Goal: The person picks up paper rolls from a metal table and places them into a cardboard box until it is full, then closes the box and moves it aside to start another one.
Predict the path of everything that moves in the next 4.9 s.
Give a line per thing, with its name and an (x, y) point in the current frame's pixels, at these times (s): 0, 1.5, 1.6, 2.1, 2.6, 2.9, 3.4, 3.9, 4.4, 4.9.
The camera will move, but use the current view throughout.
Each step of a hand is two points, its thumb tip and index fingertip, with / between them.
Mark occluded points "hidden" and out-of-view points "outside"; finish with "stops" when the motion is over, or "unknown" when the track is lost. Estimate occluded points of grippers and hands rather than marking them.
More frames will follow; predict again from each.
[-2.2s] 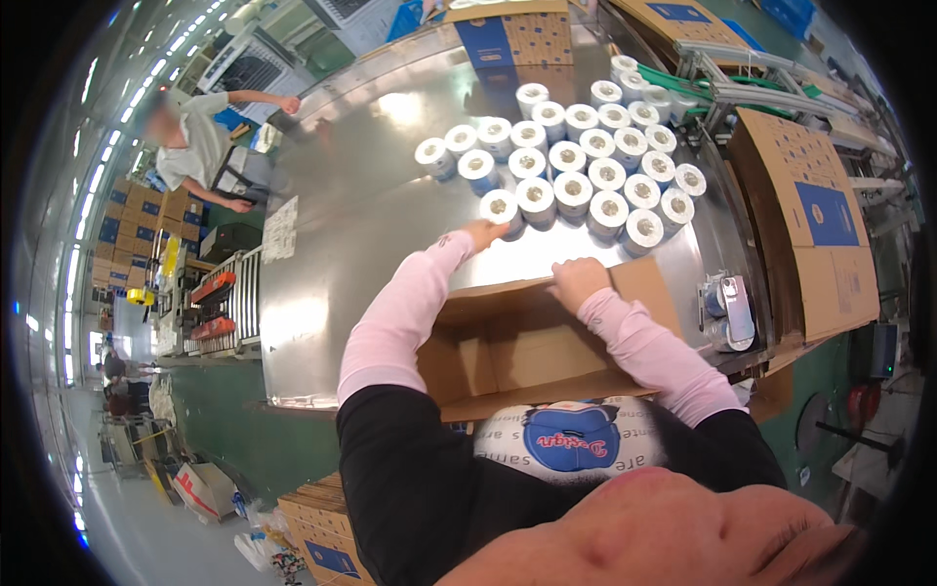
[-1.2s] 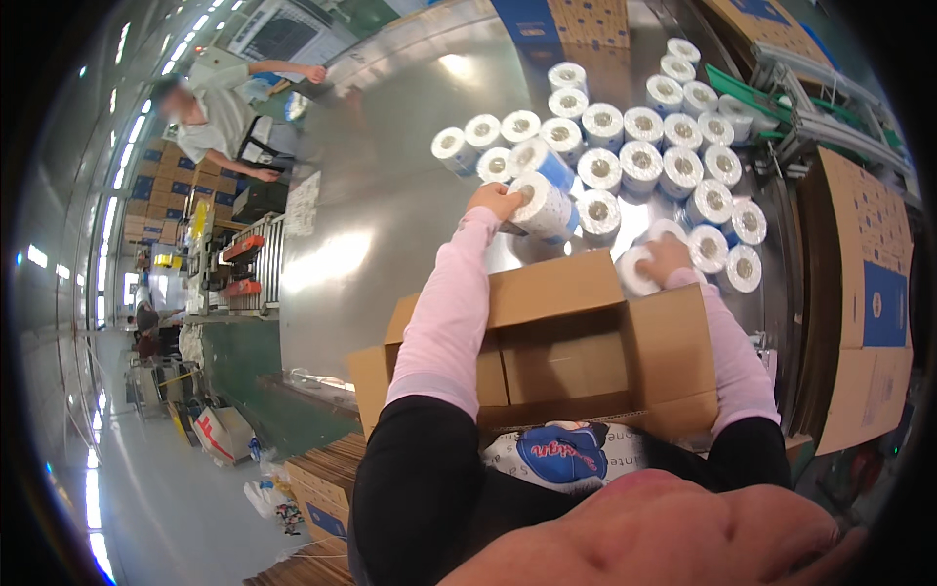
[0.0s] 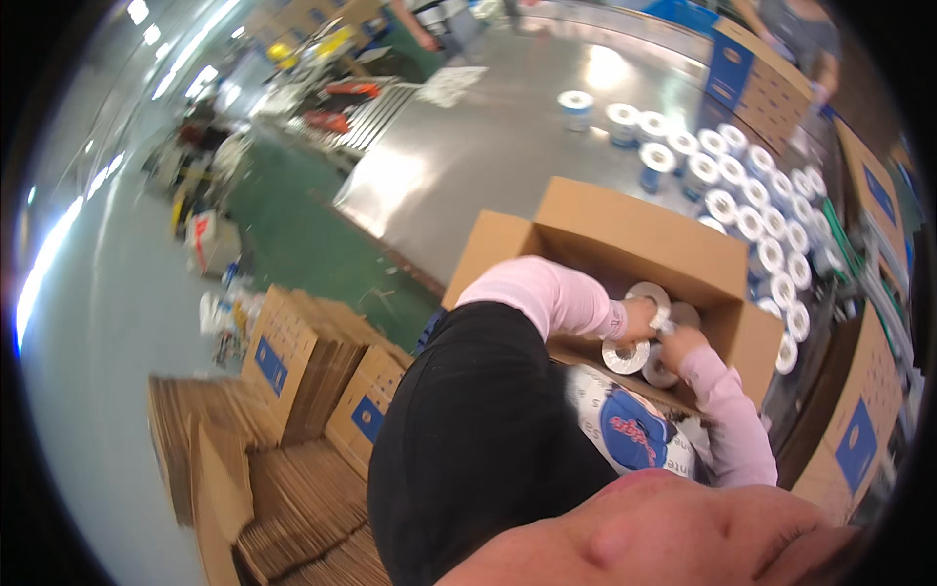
brown cardboard box: (622, 300) (622, 300) (622, 300) (622, 300) (622, 300) (592, 311) (590, 298) stops
pair of wrapped paper rolls: (635, 328) (606, 320) stops
pair of wrapped paper rolls: (671, 344) (647, 332) stops
pair of wrapped paper rolls: hidden (706, 189) (699, 173) (525, 273) (523, 276) (523, 276) (523, 276) (523, 276) (523, 276) hidden
pair of wrapped paper rolls: hidden (737, 314) (790, 310) (573, 304) (564, 299) (564, 299) (564, 299) (564, 299) (564, 299) hidden
pair of wrapped paper rolls: hidden hidden hidden hidden (738, 250) (738, 250) (743, 250) (721, 249) (652, 179) (507, 262)
pair of wrapped paper rolls: hidden hidden hidden hidden hidden (800, 273) (792, 284) (747, 314) (775, 279) (556, 283)
left hand: (630, 348)/(643, 335) (690, 182)/(684, 170) (675, 156)/(679, 147) (517, 280)/(536, 272) (565, 276)/(591, 269) (665, 252)/(671, 240) (745, 277)/(734, 252) (718, 266)/(714, 249) (626, 175)/(642, 176) (508, 277)/(524, 273)
right hand: (662, 354)/(664, 340) (747, 332)/(750, 333) (803, 329)/(800, 323) (575, 300)/(573, 286) (676, 266)/(677, 236) (693, 293)/(702, 276) (778, 295)/(781, 280) (727, 320)/(737, 314) (787, 303)/(785, 289) (549, 305)/(545, 284)

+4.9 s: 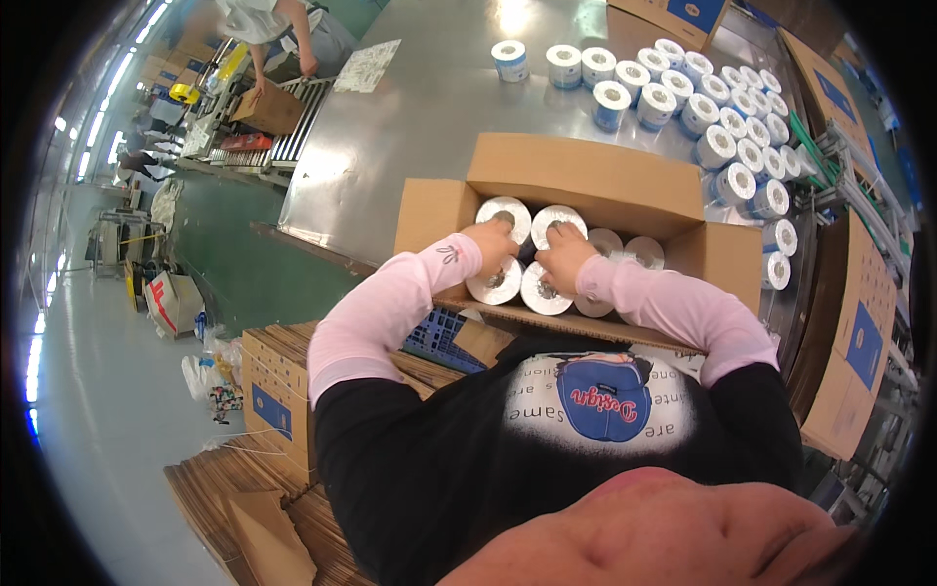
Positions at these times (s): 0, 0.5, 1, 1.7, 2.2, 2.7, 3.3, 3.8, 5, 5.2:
brown cardboard box: (578, 249) (582, 256) (607, 243) stops
pair of wrapped paper rolls: (498, 251) (541, 250) (541, 250) (541, 250) (541, 250) (541, 250) (541, 250) (541, 250) hidden hidden
pair of wrapped paper rolls: (553, 259) (573, 261) (573, 261) (573, 261) (573, 261) (573, 261) (573, 261) (573, 261) hidden hidden
pair of wrapped paper rolls: hidden hidden (730, 175) (711, 188) (670, 216) (635, 265) (622, 264) (615, 273) (625, 257) (625, 257)
pair of wrapped paper rolls: (777, 255) (777, 255) (775, 250) (724, 272) (795, 216) (725, 241) (680, 269) (666, 275) (673, 266) (673, 266)
left hand: (496, 262)/(511, 253) (581, 134)/(585, 120) (703, 178)/(704, 162) (712, 197)/(707, 182) (670, 214)/(682, 206) (630, 280)/(637, 254) (612, 287)/(623, 268) (607, 294)/(617, 274) (649, 136)/(656, 118) (645, 136)/(648, 125)
right hand: (547, 281)/(538, 260) (691, 254)/(705, 225) (775, 269)/(768, 252) (701, 281)/(702, 271) (787, 222)/(790, 203) (732, 255)/(730, 227) (679, 280)/(670, 272) (664, 294)/(657, 281) (748, 212)/(751, 188) (739, 188)/(733, 174)

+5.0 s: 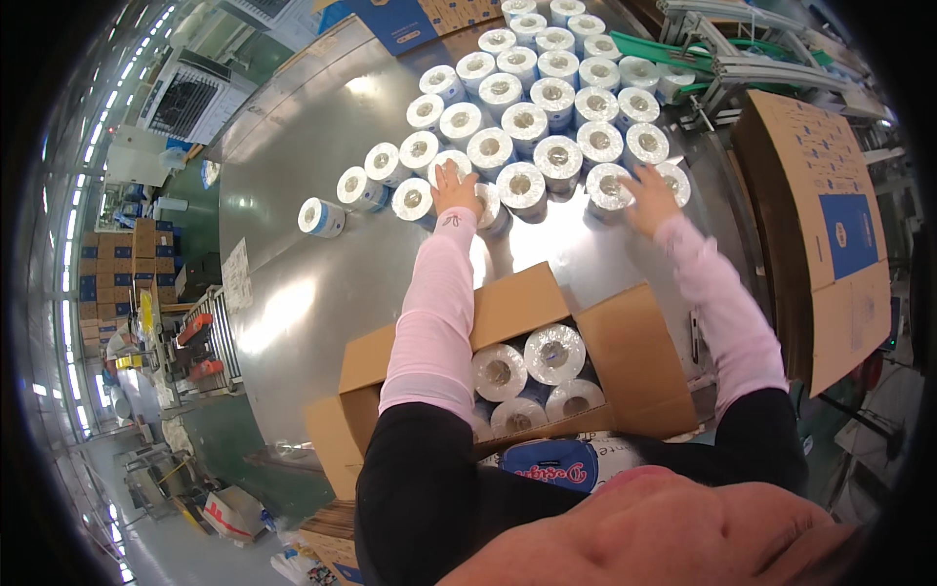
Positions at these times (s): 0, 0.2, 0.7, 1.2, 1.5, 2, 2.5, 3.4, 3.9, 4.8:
brown cardboard box: (505, 381) (505, 381) (505, 381) (505, 381) (505, 381) (505, 381) (505, 381) (505, 381) (505, 381) (481, 391)
pair of wrapped paper rolls: (468, 190) (467, 191) (472, 219) (385, 439) (387, 432) (374, 432) (374, 432) (374, 432) hidden hidden
pair of wrapped paper rolls: (605, 167) (605, 168) (575, 237) (509, 370) (439, 413) (446, 414) (446, 414) (446, 414) (446, 414) hidden
pair of wrapped paper rolls: hidden hidden hidden hidden hidden hidden (421, 221) (515, 227) (480, 180) (393, 432)
pair of wrapped paper rolls: hidden hidden hidden hidden hidden hidden hidden (608, 269) (612, 242) (449, 423)
left hand: (478, 202)/(473, 174) (475, 202)/(473, 184) (478, 212)/(467, 205) (362, 449)/(364, 424) (398, 450)/(400, 428) (368, 301)/(355, 275) (422, 222)/(402, 198) (518, 247)/(521, 232) (448, 209)/(444, 196) (346, 425)/(311, 399)
right hand: (631, 206)/(619, 174) (609, 175)/(594, 162) (617, 294)/(616, 272) (510, 372)/(478, 356) (446, 443)/(421, 425) (517, 400)/(479, 466) (544, 253)/(533, 210) (597, 290)/(605, 269) (644, 276)/(647, 257) (612, 432)/(598, 410)

